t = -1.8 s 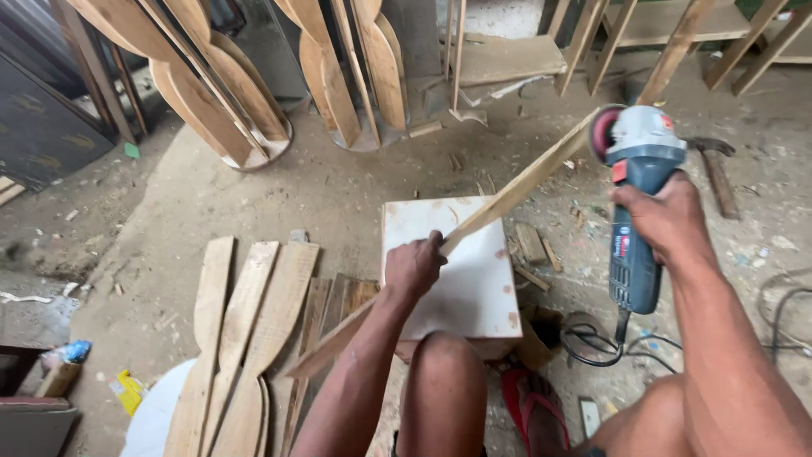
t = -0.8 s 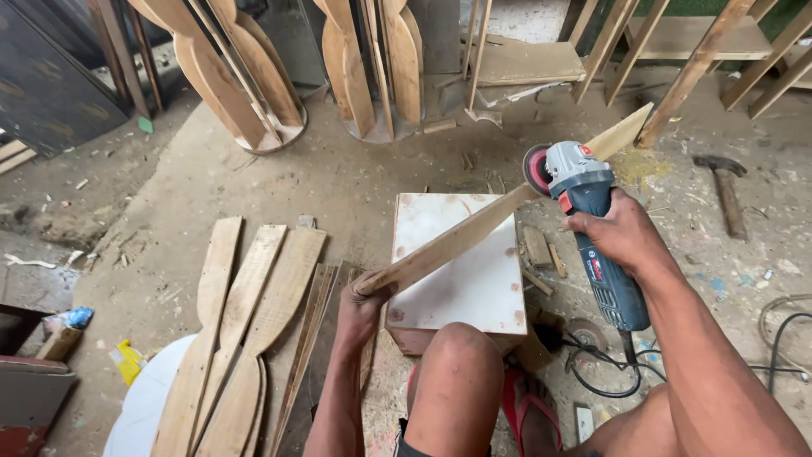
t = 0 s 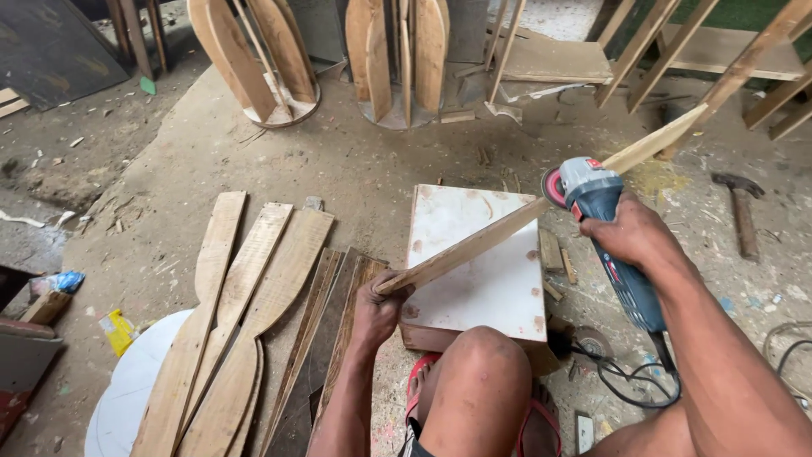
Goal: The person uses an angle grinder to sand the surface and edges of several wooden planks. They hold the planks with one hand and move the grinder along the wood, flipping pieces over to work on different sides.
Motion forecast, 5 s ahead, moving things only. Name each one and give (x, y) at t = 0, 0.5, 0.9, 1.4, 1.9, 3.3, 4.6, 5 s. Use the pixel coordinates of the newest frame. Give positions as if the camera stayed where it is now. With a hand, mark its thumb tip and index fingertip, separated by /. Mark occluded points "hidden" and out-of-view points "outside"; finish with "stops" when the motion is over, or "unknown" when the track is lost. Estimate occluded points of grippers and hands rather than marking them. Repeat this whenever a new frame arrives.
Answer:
blue angle grinder: (609, 235) (530, 264) (481, 287) (457, 299) (470, 285) (629, 214) (455, 297) (457, 292)
curved notched wooden plank: (542, 207) (527, 203) (519, 206) (519, 209) (520, 204) (545, 191) (515, 207) (518, 203)
left hand: (417, 289)/(415, 281) (410, 285)/(409, 280) (409, 285)/(406, 283) (402, 287)/(402, 298) (396, 298)/(408, 274) (411, 287)/(412, 276) (401, 287)/(406, 291) (402, 295)/(412, 286)
right hand: (578, 230)/(611, 218) (506, 270)/(533, 252) (457, 299)/(485, 273) (435, 309)/(456, 267) (451, 299)/(473, 268) (600, 213)/(620, 201) (438, 318)/(454, 277) (452, 310)/(462, 277)

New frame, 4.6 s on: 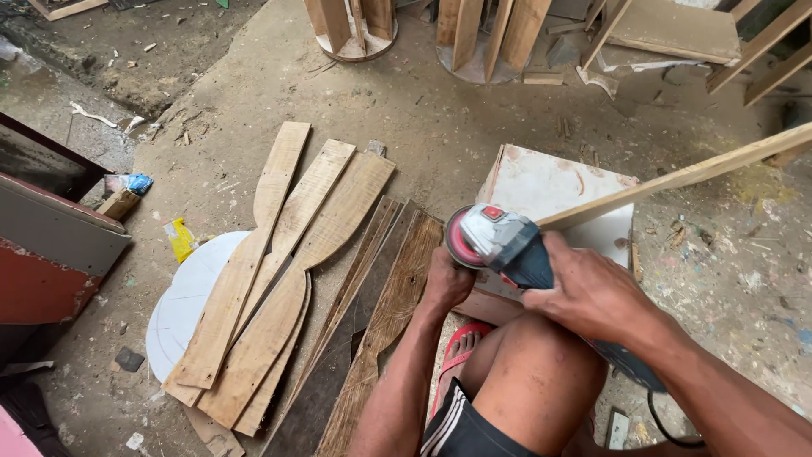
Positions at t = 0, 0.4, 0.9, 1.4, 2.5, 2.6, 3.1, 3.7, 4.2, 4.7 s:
blue angle grinder: (546, 279) (549, 275) (657, 255) (774, 228) outside outside outside outside outside outside
curved notched wooden plank: (634, 194) (634, 190) (660, 184) (675, 183) (588, 219) (591, 211) (551, 136) (524, 207) (542, 235) (526, 229)
left hand: (478, 256)/(482, 261) (473, 264)/(486, 257) (478, 259)/(488, 249) (484, 262)/(487, 255) (594, 238)/(583, 204) (605, 236)/(590, 191) (569, 151)/(552, 124) (531, 203)/(533, 199) (539, 236)/(521, 199) (519, 235)/(510, 215)
right hand: (525, 298)/(546, 258) (542, 292)/(555, 259) (630, 255)/(649, 234) (737, 221)/(767, 211) outside outside outside outside outside outside/(804, 288)

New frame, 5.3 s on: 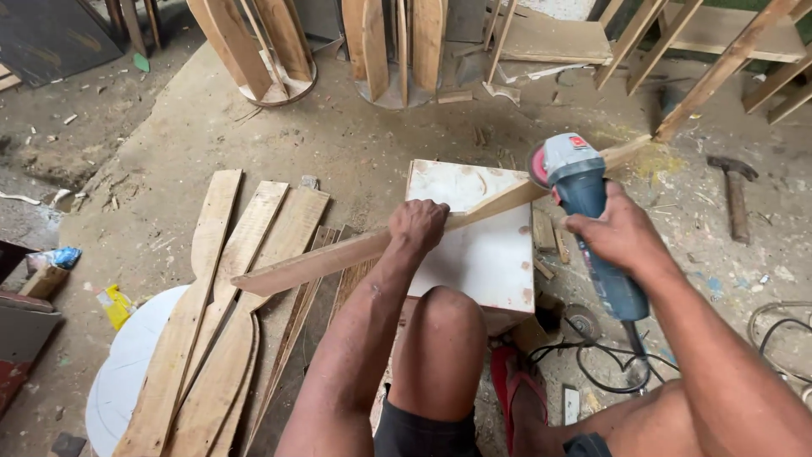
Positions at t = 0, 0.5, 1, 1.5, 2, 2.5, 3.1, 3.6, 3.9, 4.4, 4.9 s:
blue angle grinder: (594, 222) (579, 213) (580, 208) (580, 203) (579, 204) (577, 210) (587, 202) (668, 227) (703, 225) (658, 231) (579, 227)
curved notched wooden plank: (452, 222) (451, 221) (450, 221) (457, 222) (455, 221) (453, 225) (453, 221) (435, 211) (442, 209) (451, 216) (455, 216)
left hand: (433, 221)/(432, 219) (437, 213)/(430, 224) (435, 213)/(427, 225) (438, 213)/(435, 221) (436, 212)/(435, 220) (436, 217)/(434, 222) (425, 229)/(431, 224) (427, 224)/(421, 192) (429, 225)/(418, 199) (435, 227)/(422, 211) (433, 223)/(434, 222)
right hand: (563, 224)/(588, 203) (556, 216)/(579, 196) (558, 213)/(582, 192) (557, 208)/(583, 186) (556, 210)/(582, 185) (554, 214)/(581, 188) (557, 211)/(586, 191) (662, 216)/(657, 208) (692, 220)/(690, 203) (639, 230)/(660, 199) (555, 233)/(588, 189)

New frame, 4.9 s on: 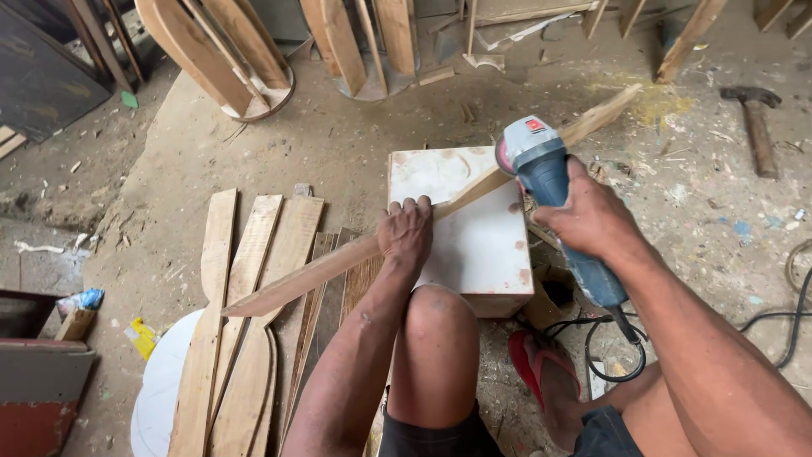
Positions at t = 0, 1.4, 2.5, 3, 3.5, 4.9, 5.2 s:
blue angle grinder: (561, 207) (485, 223) (548, 177) (554, 178) (528, 194) (492, 214) (548, 180)
left hand: (419, 221)/(419, 219) (410, 203)/(412, 216) stops
right hand: (535, 217)/(567, 165) (473, 241)/(479, 181) (533, 192)/(542, 158) (537, 197)/(542, 157) (513, 212)/(517, 160) (481, 231)/(484, 170) (529, 193)/(543, 152)

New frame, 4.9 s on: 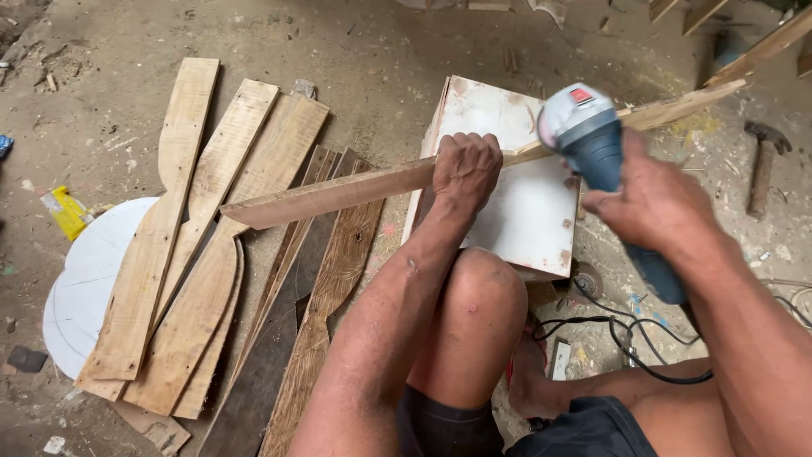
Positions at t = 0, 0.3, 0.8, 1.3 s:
blue angle grinder: (609, 188) (682, 170) (697, 179) (685, 180)
right hand: (591, 203)/(617, 134) (657, 178)/(685, 138) (673, 183)/(697, 144) (664, 187)/(683, 146)

